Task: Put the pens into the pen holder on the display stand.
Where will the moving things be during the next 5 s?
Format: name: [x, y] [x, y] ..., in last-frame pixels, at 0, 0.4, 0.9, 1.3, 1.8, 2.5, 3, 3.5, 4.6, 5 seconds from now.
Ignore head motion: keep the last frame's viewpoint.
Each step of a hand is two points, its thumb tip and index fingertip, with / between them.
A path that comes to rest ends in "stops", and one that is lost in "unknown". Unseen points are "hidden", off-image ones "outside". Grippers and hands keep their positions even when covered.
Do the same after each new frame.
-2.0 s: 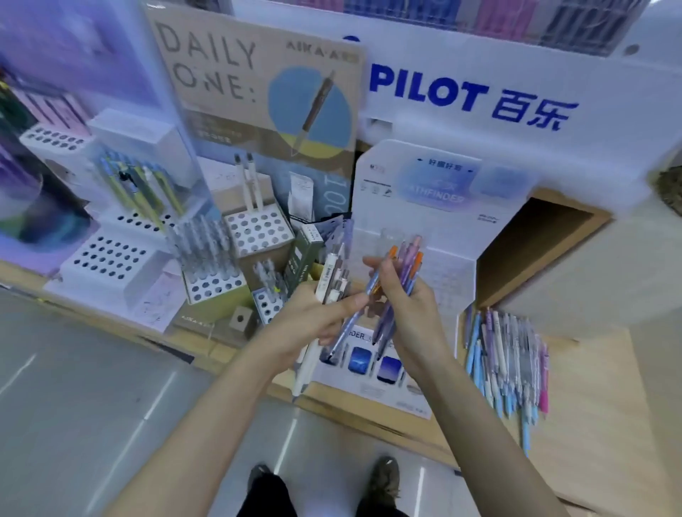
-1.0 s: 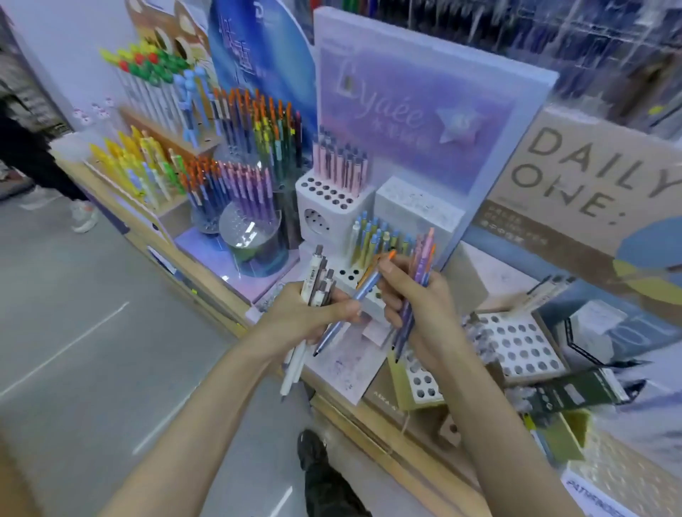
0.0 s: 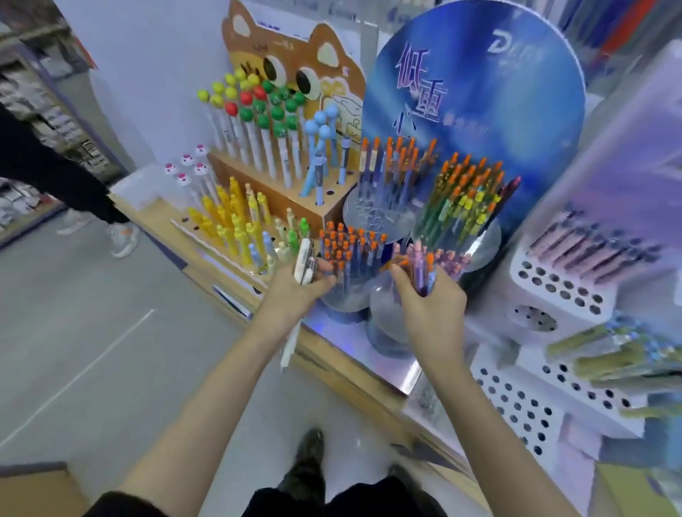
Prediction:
bunch of purple and blue pens: [423, 272] [392, 276] [370, 270] [371, 271] [430, 305] [440, 311] [403, 281] [415, 279] [349, 281] [335, 285]
bunch of white pens: [298, 298] [286, 290] [283, 292] [280, 283] [316, 288] [313, 302] [310, 296] [303, 289] [270, 294] [272, 297]
left hand: [330, 276]/[329, 271] [320, 271]/[316, 264] [317, 265]/[317, 269] [317, 258]/[314, 261] [357, 276]/[354, 274] [347, 281]/[344, 286] [345, 274]/[345, 277] [336, 265]/[338, 268] [300, 268]/[300, 274] [301, 265]/[298, 275]
right hand: [395, 265]/[405, 288] [373, 268]/[375, 277] [356, 265]/[362, 270] [351, 266]/[362, 270] [410, 280]/[408, 305] [428, 289]/[427, 308] [392, 271]/[398, 289] [404, 264]/[408, 278] [350, 272]/[351, 280] [332, 277]/[342, 289]

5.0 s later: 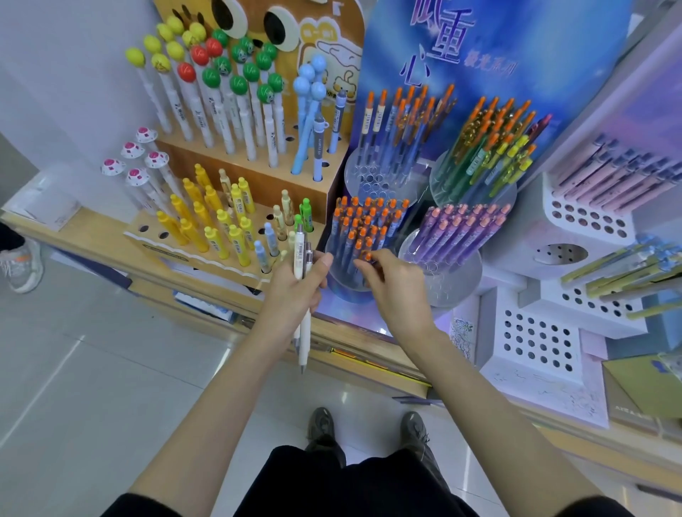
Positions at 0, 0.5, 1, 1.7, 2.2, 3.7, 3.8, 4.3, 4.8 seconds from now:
bunch of white pens: [303, 296] [343, 292] [474, 306] outside outside outside outside outside outside
white gel pen: hidden hidden [493, 287] outside outside hidden hidden hidden hidden
left hand: [326, 253]/[325, 264] [350, 250]/[365, 259] [495, 256]/[493, 274] outside outside outside outside outside outside
right hand: [359, 258]/[370, 268] [386, 275]/[383, 279] [494, 309]/[492, 315] outside outside outside outside outside outside

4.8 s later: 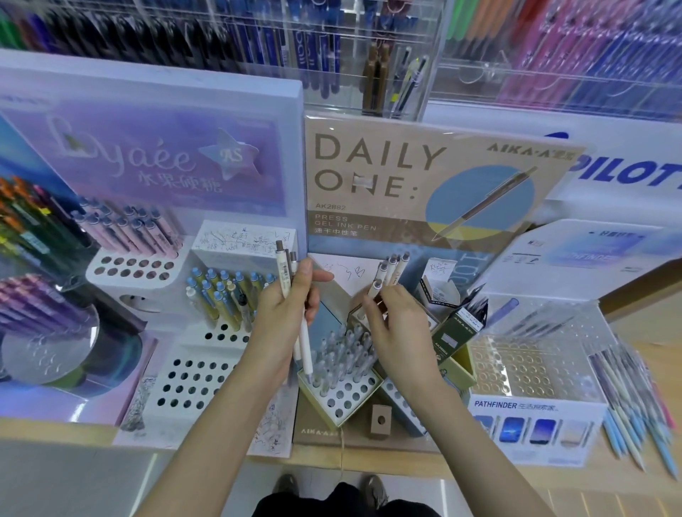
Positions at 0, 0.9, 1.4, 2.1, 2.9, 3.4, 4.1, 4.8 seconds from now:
bunch of white pens: [295, 307] [330, 336] [360, 331] [378, 301] [414, 283] [412, 281] [412, 285] [404, 282]
white gel pen: hidden [340, 313] [431, 313] [440, 271] [413, 280] [411, 278] [409, 278] [415, 281]
left hand: [309, 259]/[334, 278] [347, 301]/[368, 323] [380, 302]/[397, 307] [369, 270]/[378, 272] [396, 267]/[401, 259] [404, 260]/[396, 255] [402, 267]/[393, 263] [400, 289]/[394, 285]
right hand: [367, 294]/[370, 301] [354, 291]/[352, 284] [440, 271]/[445, 277] [447, 239]/[461, 243] [410, 264]/[417, 259] [421, 275]/[417, 270] [410, 269]/[403, 261] [413, 273]/[405, 266]

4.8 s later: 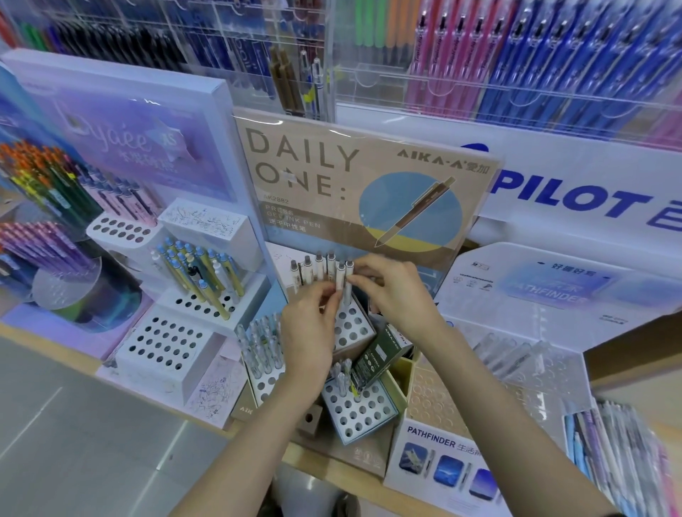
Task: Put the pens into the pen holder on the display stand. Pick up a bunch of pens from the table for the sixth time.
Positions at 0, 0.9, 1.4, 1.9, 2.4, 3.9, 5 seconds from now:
bunch of blue and white pens: [586, 456] [586, 456] [586, 456] [586, 456] [586, 456] [588, 467] outside
left hand: [336, 289]/[334, 285] [355, 315]/[348, 306] [518, 493]/[532, 483] [611, 434]/[583, 409] [554, 414]/[542, 422] [624, 452]/[589, 441] outside
right hand: [350, 276]/[346, 268] [378, 308]/[381, 288] outside outside [660, 483]/[659, 478] [655, 477]/[657, 459] outside/[666, 408]

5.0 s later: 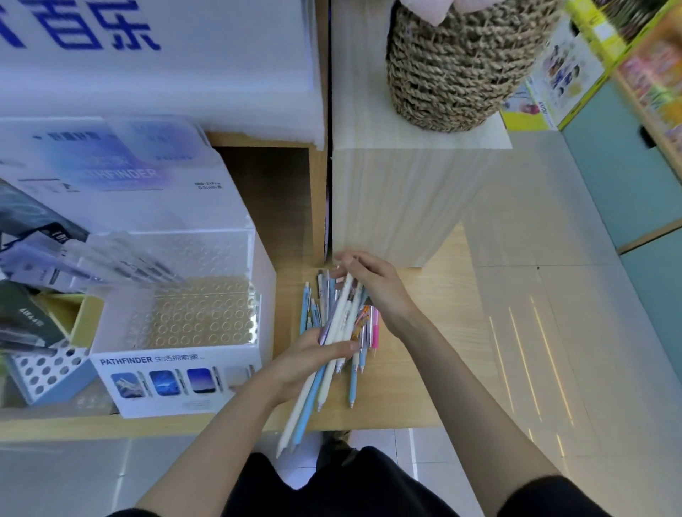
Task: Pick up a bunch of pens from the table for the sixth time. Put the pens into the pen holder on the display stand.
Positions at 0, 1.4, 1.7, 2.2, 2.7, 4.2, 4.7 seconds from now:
bunch of blue and white pens: [318, 362] [297, 329] [297, 331] [295, 329] [293, 330] outside outside
bunch of clear pens: [364, 325] [364, 325] [355, 301] [366, 305] [378, 312] outside outside
pink pen: [375, 328] [375, 328] [361, 305] [374, 317] [380, 319] outside outside
left hand: [361, 345]/[362, 337] [318, 316]/[310, 308] [309, 313]/[312, 314] [312, 310]/[313, 310] [313, 316]/[310, 315] outside outside
right hand: [342, 255]/[333, 256] [369, 300]/[388, 298] [342, 305]/[356, 303] [356, 297]/[359, 305] [361, 303]/[360, 304] outside outside

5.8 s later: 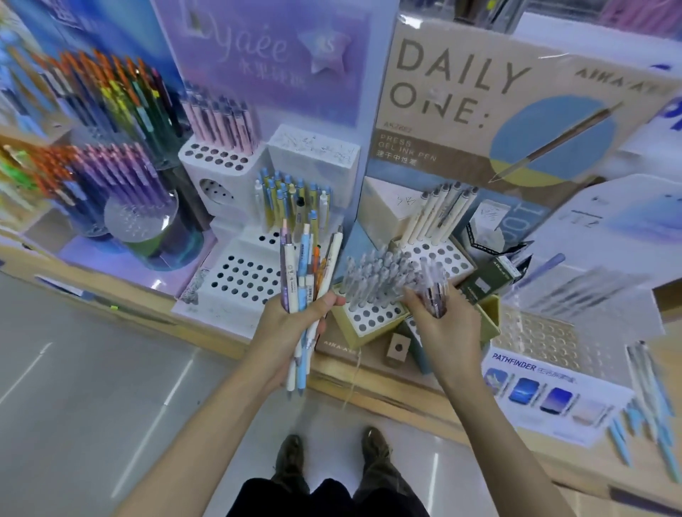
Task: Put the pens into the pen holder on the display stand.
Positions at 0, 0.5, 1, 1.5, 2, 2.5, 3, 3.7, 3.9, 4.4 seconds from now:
bunch of blue and white pens: [304, 307] [294, 307] [293, 306] [312, 314] [380, 286] [566, 203] outside outside outside outside
bunch of clear pens: [434, 290] [403, 284] [412, 311] [396, 315] [472, 288] outside outside outside hidden outside
pink pen: hidden hidden [413, 317] [382, 312] [437, 284] [668, 189] outside outside outside hidden
left hand: [335, 295]/[339, 301] [327, 297]/[329, 299] [327, 301]/[332, 305] [347, 317]/[347, 305] [427, 298]/[418, 275] [644, 198]/[605, 185] outside outside outside outside
right hand: [409, 291]/[422, 308] [380, 286]/[387, 299] [403, 284]/[401, 299] [399, 285]/[378, 279] [462, 255]/[440, 242] outside outside unknown

